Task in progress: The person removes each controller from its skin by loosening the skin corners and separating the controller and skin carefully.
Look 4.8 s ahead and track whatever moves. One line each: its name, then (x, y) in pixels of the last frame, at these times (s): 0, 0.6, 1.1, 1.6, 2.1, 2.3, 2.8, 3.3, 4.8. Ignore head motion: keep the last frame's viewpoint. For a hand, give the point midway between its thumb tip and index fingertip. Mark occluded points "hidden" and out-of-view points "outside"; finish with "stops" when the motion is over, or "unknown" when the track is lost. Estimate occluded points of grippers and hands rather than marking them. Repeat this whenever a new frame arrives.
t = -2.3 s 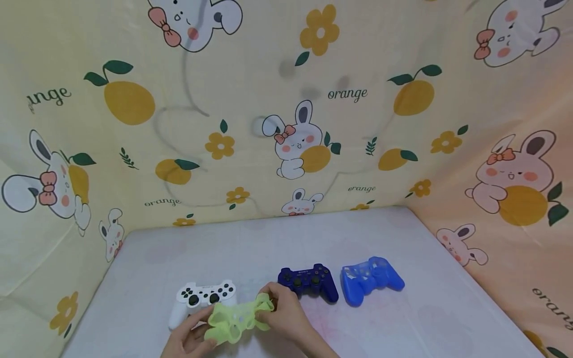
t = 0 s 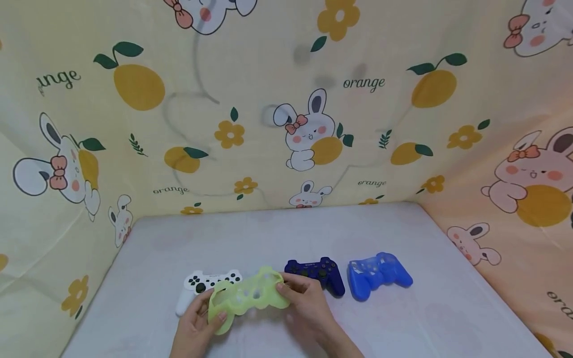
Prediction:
light green silicone controller skin: (248, 295) (251, 295) (274, 302) (304, 305) (322, 301) (331, 300) (340, 303) (360, 306) (399, 310)
left hand: (229, 301) (232, 301) (253, 306) (282, 312) (299, 307) (308, 306) (315, 307) (337, 312) (379, 315)
right hand: (282, 281) (284, 281) (305, 295) (336, 299) (352, 295) (361, 294) (369, 297) (388, 300) (428, 309)

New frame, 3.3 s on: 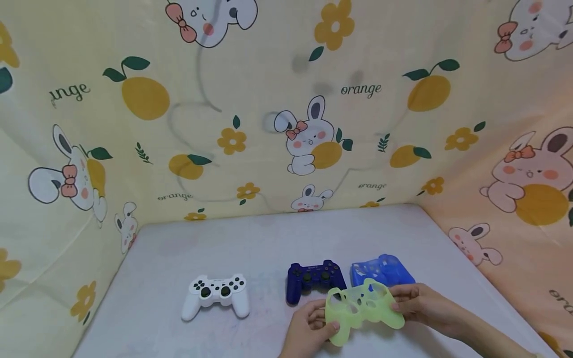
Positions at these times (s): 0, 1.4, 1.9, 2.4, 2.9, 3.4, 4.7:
light green silicone controller skin: (363, 306) (401, 311) (402, 318) (405, 319) stops
left hand: (340, 313) (381, 316) (381, 320) (383, 324) (384, 326) (377, 324) (217, 271)
right hand: (390, 301) (430, 309) (433, 313) (437, 315) (439, 315) (437, 305) (272, 281)

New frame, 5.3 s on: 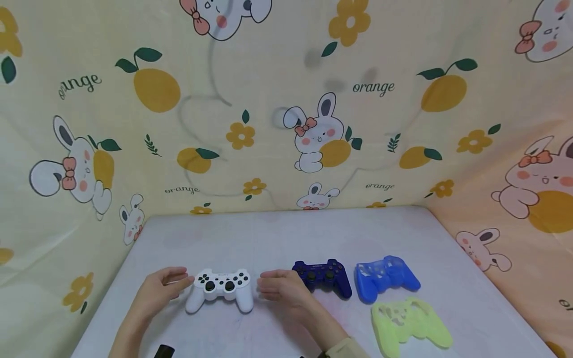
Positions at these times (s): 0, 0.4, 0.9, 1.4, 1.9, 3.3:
white game controller: (220, 285) (220, 285) (221, 285) (220, 286) (221, 286) (314, 321)
left hand: (196, 273) (198, 280) (204, 283) (204, 284) (204, 284) (288, 325)
right hand: (265, 279) (262, 282) (256, 285) (254, 286) (254, 285) (345, 314)

